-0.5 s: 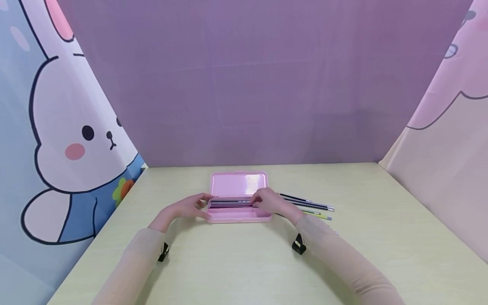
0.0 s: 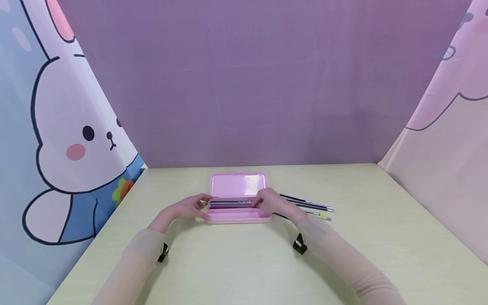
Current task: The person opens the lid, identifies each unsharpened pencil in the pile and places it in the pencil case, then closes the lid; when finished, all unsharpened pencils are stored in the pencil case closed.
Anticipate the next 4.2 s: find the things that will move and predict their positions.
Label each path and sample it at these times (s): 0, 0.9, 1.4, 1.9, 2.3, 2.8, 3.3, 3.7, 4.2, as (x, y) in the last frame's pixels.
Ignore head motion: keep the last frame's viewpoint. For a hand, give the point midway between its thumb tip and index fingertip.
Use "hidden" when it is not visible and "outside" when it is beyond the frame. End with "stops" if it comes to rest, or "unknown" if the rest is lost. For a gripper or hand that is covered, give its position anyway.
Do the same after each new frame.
right hand: (253, 207) (258, 201) (275, 205) (288, 210) (299, 216) (308, 225) (314, 228) (315, 226) (319, 223)

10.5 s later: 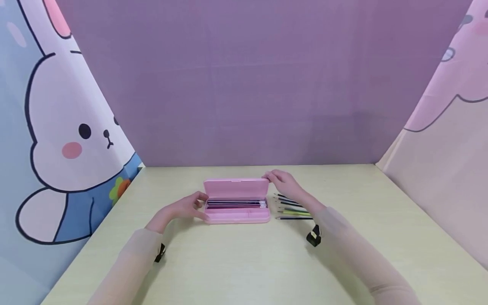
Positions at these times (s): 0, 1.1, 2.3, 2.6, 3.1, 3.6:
right hand: (263, 176) (256, 205) (255, 203) (254, 204) (253, 204) (256, 199)

